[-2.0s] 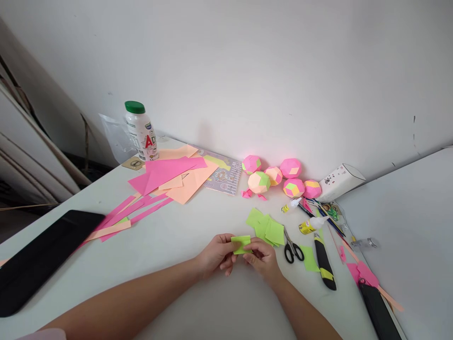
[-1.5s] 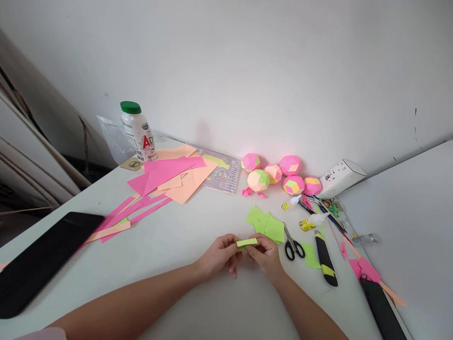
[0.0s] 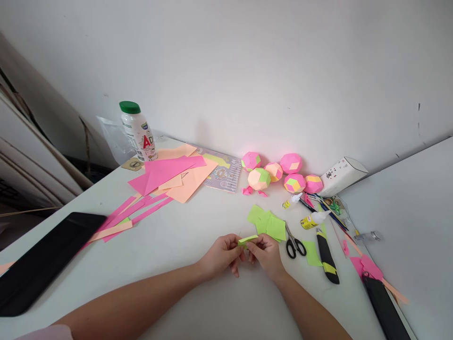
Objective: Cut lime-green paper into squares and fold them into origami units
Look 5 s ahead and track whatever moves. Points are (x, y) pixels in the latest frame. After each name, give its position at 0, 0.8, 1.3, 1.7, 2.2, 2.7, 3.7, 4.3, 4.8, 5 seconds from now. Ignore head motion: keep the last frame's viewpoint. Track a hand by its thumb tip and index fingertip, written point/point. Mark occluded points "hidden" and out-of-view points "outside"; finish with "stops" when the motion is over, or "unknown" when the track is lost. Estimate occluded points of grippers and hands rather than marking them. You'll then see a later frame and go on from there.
left hand: (249, 246)/(244, 249) (248, 242)/(243, 245) (248, 243)/(244, 245) (249, 246)/(242, 250) (244, 254)/(241, 254) (242, 257)/(244, 261) (244, 251)/(241, 252) (247, 241)/(233, 240) (244, 239)/(236, 237) (245, 239)/(243, 233)
right hand: (247, 242)/(252, 247) (250, 240)/(249, 248) (250, 240)/(248, 249) (249, 241)/(248, 250) (246, 252)/(246, 253) (251, 253)/(253, 256) (252, 244)/(253, 252) (252, 242)/(257, 250) (258, 240)/(260, 239) (255, 240)/(255, 229)

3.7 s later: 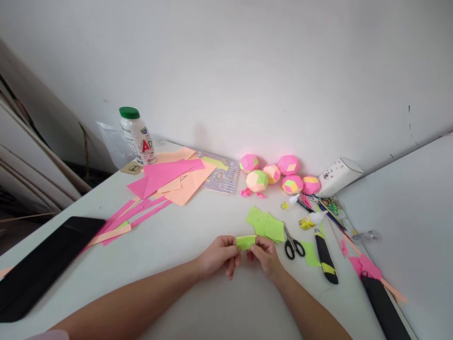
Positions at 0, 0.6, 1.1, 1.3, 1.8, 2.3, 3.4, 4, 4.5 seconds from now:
left hand: (242, 252)/(239, 253) (245, 243)/(232, 241) (243, 240)/(234, 238) (243, 240)/(241, 235) (242, 240)/(242, 241) (244, 246)/(247, 238) (243, 250)/(249, 237) (244, 247)/(248, 237) (245, 245)/(249, 243)
right hand: (250, 245)/(252, 253) (251, 244)/(256, 251) (256, 241)/(259, 240) (253, 241)/(253, 230) (251, 242)/(250, 248) (247, 248)/(254, 255) (247, 248)/(253, 254) (249, 244)/(251, 244) (248, 244)/(249, 243)

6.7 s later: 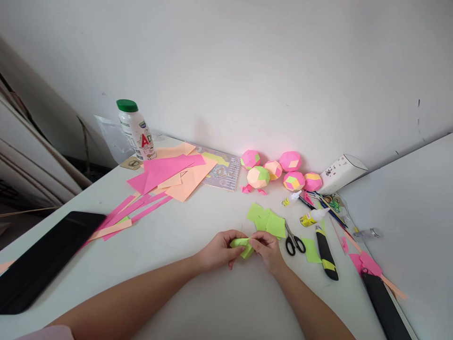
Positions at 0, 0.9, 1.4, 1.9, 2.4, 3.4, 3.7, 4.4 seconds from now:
lime-green paper square: (243, 246) (242, 245) (243, 249) (243, 250) (244, 250) (245, 247) (244, 251) (246, 254)
left hand: (246, 248)/(248, 244) (247, 242)/(245, 239) (247, 240)/(242, 240) (247, 239)/(241, 240) (246, 238)/(240, 241) (236, 226)/(231, 232) (245, 239)/(241, 241) (243, 247)/(241, 249)
right hand: (250, 240)/(250, 243) (246, 243)/(243, 237) (247, 242)/(243, 243) (247, 242)/(242, 242) (247, 243)/(242, 241) (249, 240)/(245, 239) (246, 243)/(242, 242) (246, 246)/(245, 250)

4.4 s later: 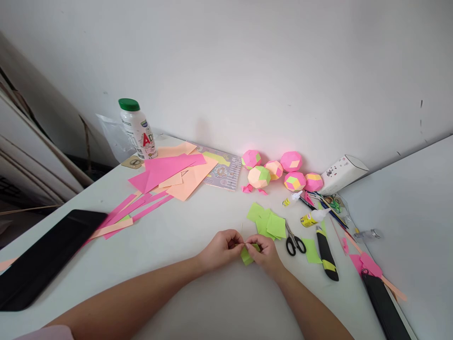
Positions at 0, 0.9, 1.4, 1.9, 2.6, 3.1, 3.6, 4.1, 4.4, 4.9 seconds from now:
lime-green paper square: (246, 254) (244, 247) (244, 254) (247, 245) (246, 242) (244, 238) stops
left hand: (244, 246)/(241, 249) (240, 239)/(235, 240) (244, 243)/(238, 245) (241, 234)/(236, 239) (244, 234)/(237, 239) (241, 233)/(237, 227) (242, 233)/(233, 232) (244, 237)/(242, 232) (244, 243)/(248, 231) (244, 243)/(247, 230)
right hand: (247, 246)/(246, 250) (255, 238)/(254, 240) (249, 244)/(252, 250) (255, 238)/(257, 243) (254, 236)/(252, 235) (254, 239)/(247, 235) (250, 239)/(247, 241) (246, 243)/(246, 234) (247, 242)/(245, 230) (249, 241)/(250, 243)

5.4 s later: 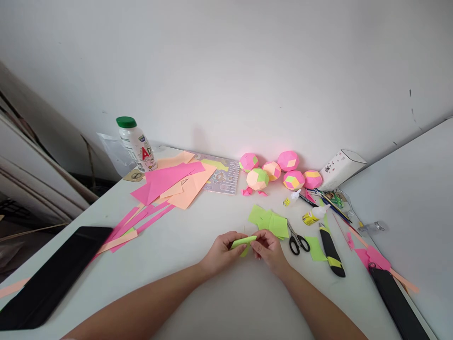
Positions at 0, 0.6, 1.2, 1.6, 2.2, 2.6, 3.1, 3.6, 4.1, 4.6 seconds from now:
lime-green paper square: (244, 243) (244, 246) (243, 247) (243, 246) (244, 248) stops
left hand: (247, 245)/(250, 243) (247, 246)/(249, 250) (249, 247)/(248, 251) (248, 247)/(247, 250) (249, 249)/(249, 251) (248, 242)/(247, 247) (248, 243)/(247, 248) (247, 242)/(246, 249) (249, 241)/(248, 249) (241, 234)/(237, 242)

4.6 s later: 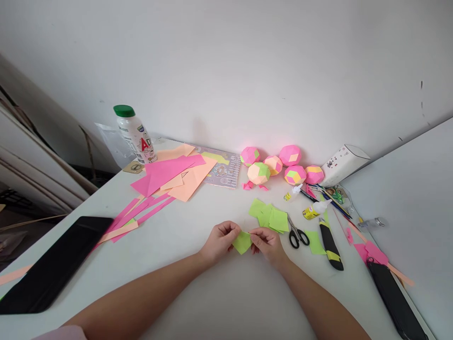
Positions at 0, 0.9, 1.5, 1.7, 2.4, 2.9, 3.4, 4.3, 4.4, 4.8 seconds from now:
left hand: (242, 227)/(238, 235) (241, 235)/(236, 237) (247, 245)/(240, 246) (243, 240)/(236, 242) (243, 224)/(244, 236) (244, 230)/(245, 228) (248, 237)/(248, 222) (248, 235)/(240, 238) (249, 238)/(242, 239) (247, 231)/(241, 238)
right hand: (251, 235)/(248, 236) (253, 237)/(256, 240) (249, 245)/(250, 246) (253, 240)/(253, 242) (253, 234)/(254, 238) (254, 234)/(257, 239) (252, 235)/(253, 240) stops

